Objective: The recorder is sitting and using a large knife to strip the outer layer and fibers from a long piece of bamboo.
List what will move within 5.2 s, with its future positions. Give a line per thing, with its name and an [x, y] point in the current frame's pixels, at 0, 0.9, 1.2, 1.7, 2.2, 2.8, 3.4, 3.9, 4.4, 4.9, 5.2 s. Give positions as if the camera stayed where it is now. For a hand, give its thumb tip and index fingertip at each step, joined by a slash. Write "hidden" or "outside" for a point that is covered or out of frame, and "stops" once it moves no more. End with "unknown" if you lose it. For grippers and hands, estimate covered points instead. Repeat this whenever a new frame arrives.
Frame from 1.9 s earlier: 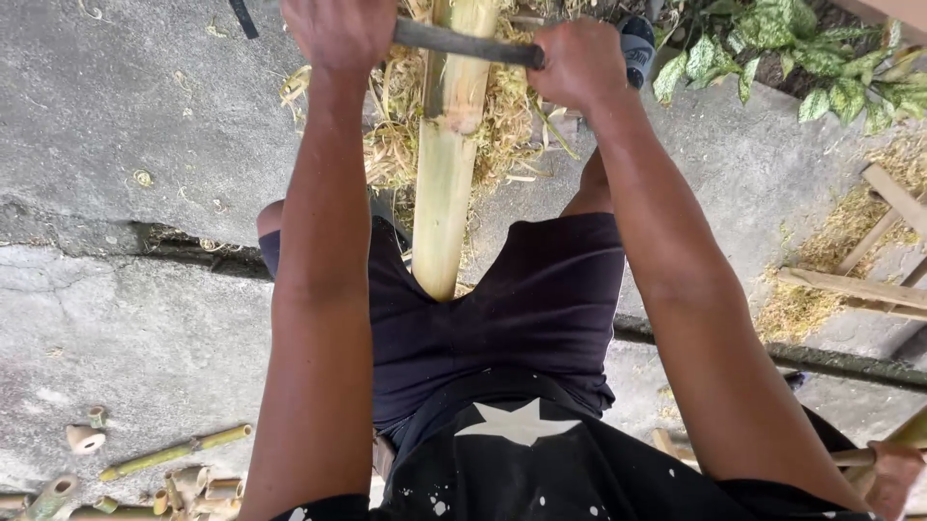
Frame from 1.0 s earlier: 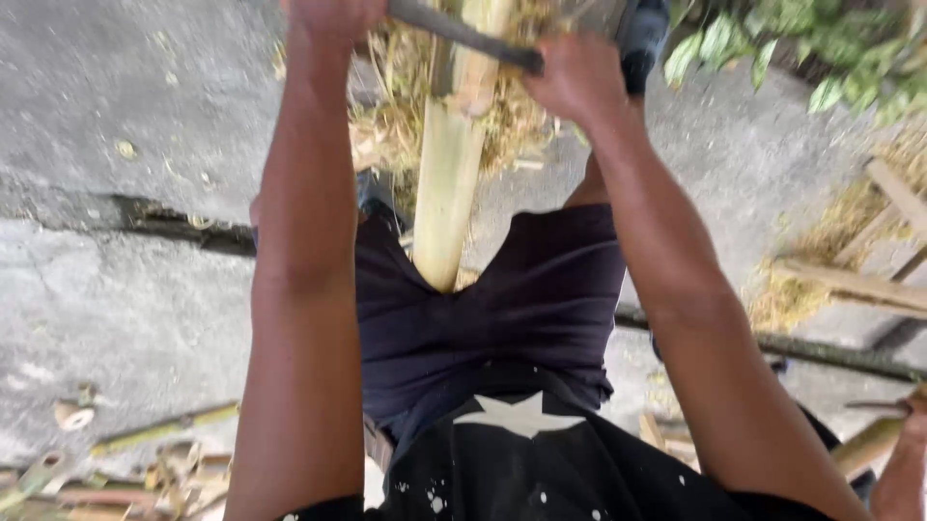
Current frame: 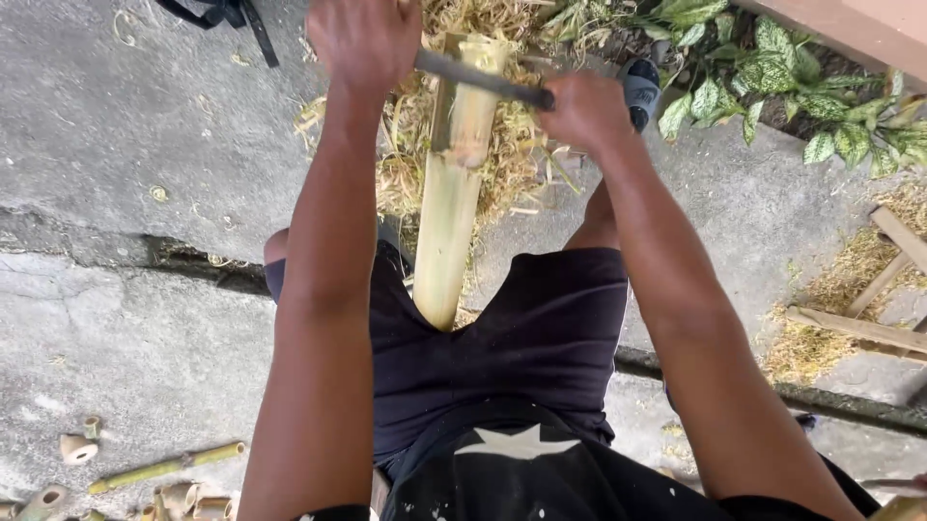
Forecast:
large knife with a long dark blade: [484, 80] [479, 131] [481, 100] [484, 215] [485, 95] [487, 123] [494, 245] [485, 129] [482, 210] [468, 145] [473, 181]
left hand: [395, 8]/[381, 44] [394, 53]/[384, 86] [396, 31]/[384, 48] [422, 163]/[409, 186] [403, 45]/[393, 74] [403, 72]/[399, 103] [434, 195]/[424, 222] [406, 86]/[395, 107] [412, 148]/[405, 173] [389, 96]/[380, 125] [397, 120]/[390, 152]
right hand: [539, 114]/[550, 119] [524, 157]/[534, 147] [534, 122]/[541, 110] [533, 229]/[544, 225] [542, 118]/[551, 114] [543, 138]/[554, 137] [537, 259]/[547, 255] [539, 164]/[552, 159] [535, 229]/[545, 225] [529, 163]/[537, 163] [530, 200]/[538, 191]

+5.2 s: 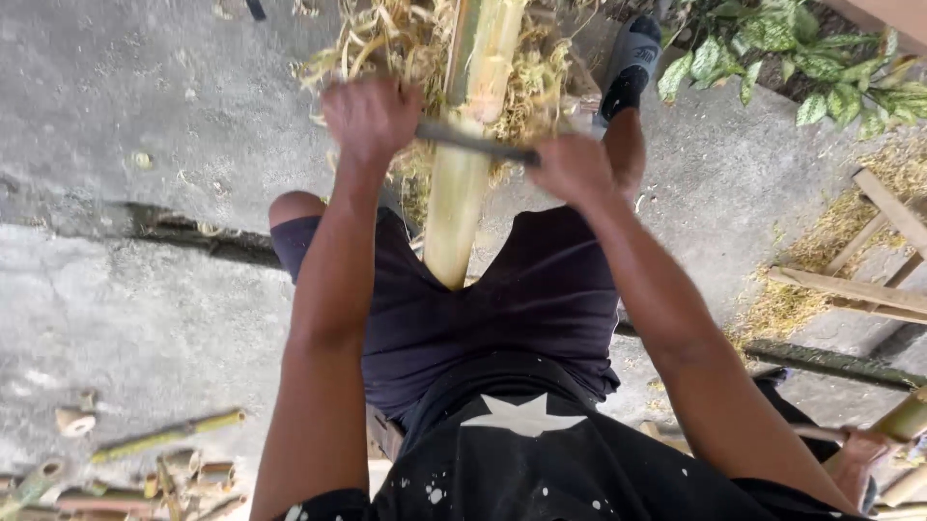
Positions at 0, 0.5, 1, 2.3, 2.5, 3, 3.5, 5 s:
large knife with a long dark blade: [475, 143] [488, 122] [500, 197] [501, 121] [505, 116] [503, 149] [520, 105] [534, 75]
left hand: [399, 75]/[391, 109] [409, 47]/[403, 74] [442, 154]/[434, 174] [444, 47]/[430, 74] [453, 44]/[438, 65] [455, 65]/[438, 79] [469, 16]/[445, 45] outside
right hand: [533, 166]/[541, 157] [538, 133]/[548, 129] [546, 221]/[556, 216] [544, 149]/[551, 148] [549, 148]/[559, 143] [555, 174]/[566, 178] [566, 142]/[582, 146] [580, 112]/[594, 118]

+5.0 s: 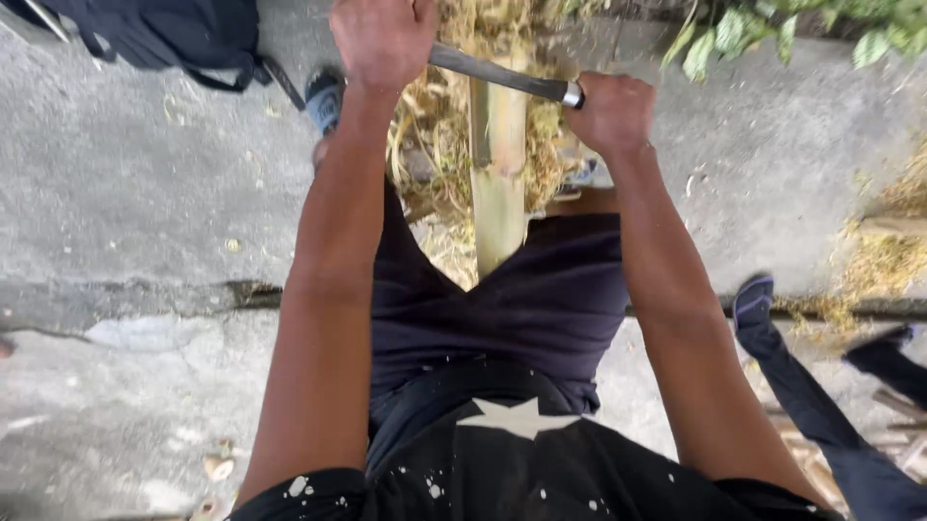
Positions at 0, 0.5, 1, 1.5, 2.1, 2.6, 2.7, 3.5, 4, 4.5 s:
large knife with a long dark blade: [501, 75] [505, 137] [507, 109] [499, 111] [485, 138] [488, 113] [492, 112] [506, 80] [496, 120] [501, 87]
left hand: outside/[401, 13] [443, 66]/[433, 85] [452, 40]/[429, 63] [413, 52]/[409, 91] [420, 111]/[402, 142] [420, 91]/[406, 117] [423, 73]/[404, 99] [433, 69]/[416, 86] [430, 86]/[414, 101] [437, 42]/[413, 69]
right hand: [565, 97]/[582, 99] [556, 162]/[566, 158] [550, 150]/[567, 151] [564, 120]/[573, 114] [533, 130]/[539, 130] [538, 120]/[545, 114] [540, 112]/[548, 105] [558, 82]/[563, 91] [561, 114]/[569, 120] [563, 94]/[574, 95]

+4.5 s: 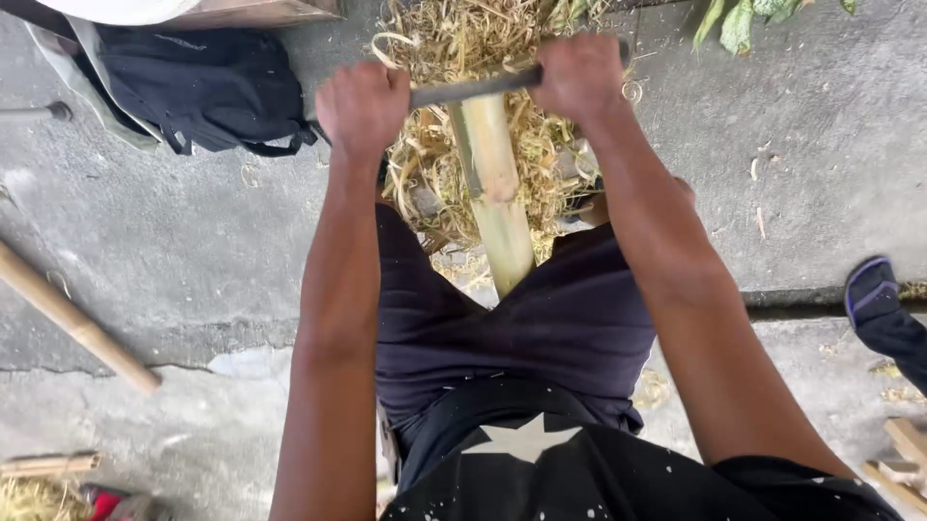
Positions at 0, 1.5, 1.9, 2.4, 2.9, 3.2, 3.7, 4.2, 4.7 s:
large knife with a long dark blade: [472, 88] [482, 127] [484, 145] [488, 142] [499, 142] [480, 60] [500, 155] [487, 130] [483, 86]
left hand: [396, 64]/[382, 94] [404, 112]/[399, 138] [411, 124]/[401, 154] [422, 126]/[410, 145] [432, 141]/[423, 165] [398, 58]/[393, 96] [440, 155]/[421, 185] [418, 128]/[403, 158] [413, 96]/[395, 134]
right hand: [542, 79]/[554, 76] [533, 113]/[553, 110] [539, 128]/[549, 132] [541, 120]/[551, 119] [560, 120]/[568, 125] [531, 62]/[545, 57] [552, 105]/[560, 116] [545, 91]/[550, 96] [541, 90]/[549, 82]

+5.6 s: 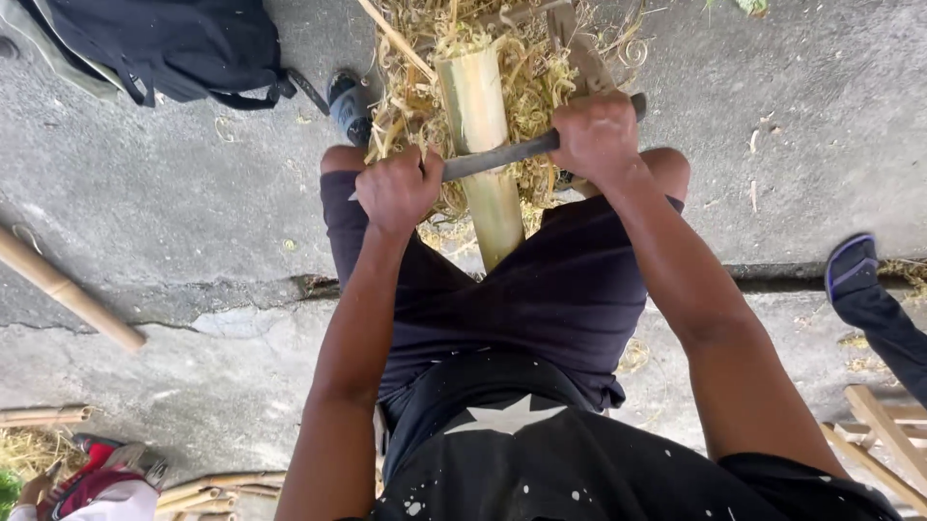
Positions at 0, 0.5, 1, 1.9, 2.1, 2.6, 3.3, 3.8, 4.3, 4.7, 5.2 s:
large knife with a long dark blade: [497, 156] [477, 72] [468, 132] [495, 157] [503, 172] [505, 139] [504, 175] [513, 183] [509, 192] [490, 139] [493, 130]
left hand: [425, 142]/[412, 170] [401, 58]/[384, 90] [448, 145]/[408, 132] [470, 170]/[437, 179] [479, 189]/[446, 195] [472, 155]/[446, 149] [453, 159]/[449, 151] [454, 163]/[456, 152] [441, 191]/[437, 160] [415, 133]/[400, 89] [419, 123]/[406, 83]
right hand: [564, 123]/[574, 134] [542, 55]/[552, 53] [510, 109]/[543, 115] [518, 158]/[553, 156] [527, 178]/[559, 174] [544, 143]/[561, 147] [546, 195]/[557, 192] [565, 209]/[587, 196] [579, 210]/[593, 211] [576, 162]/[586, 161] [577, 162]/[589, 163]

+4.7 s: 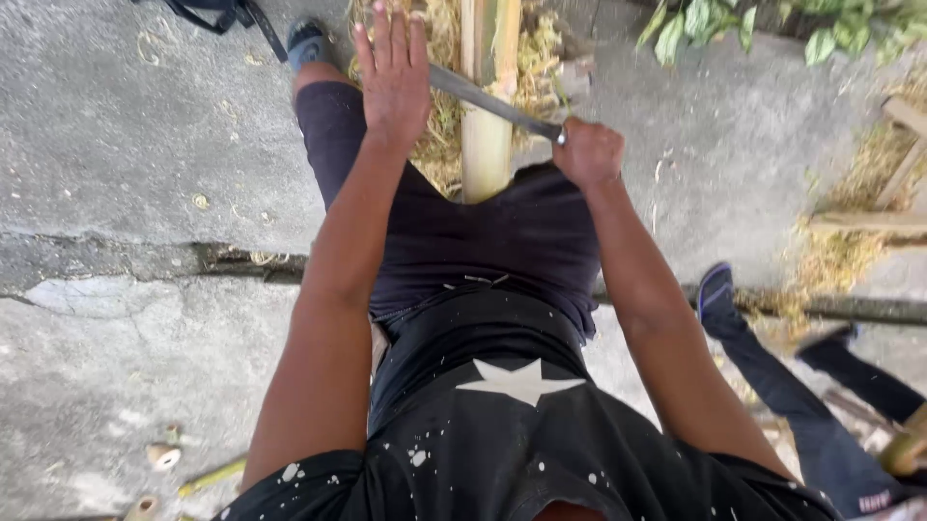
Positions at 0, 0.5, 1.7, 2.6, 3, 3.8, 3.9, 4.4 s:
large knife with a long dark blade: [490, 103] [494, 94] [486, 163] [493, 122] [494, 113] [483, 133] [482, 115] [474, 115]
left hand: [415, 79]/[412, 26] [423, 68]/[420, 22] [425, 142]/[410, 132] [417, 101]/[404, 99] [425, 95]/[405, 85] [412, 113]/[406, 103] [412, 99]/[404, 89] [419, 93]/[399, 82]
right hand: [561, 144]/[570, 145] [563, 143]/[574, 146] [549, 177]/[560, 180] [554, 153]/[567, 149] [553, 153]/[564, 156] [549, 172]/[559, 168] [545, 168]/[556, 164] [544, 157]/[551, 155]

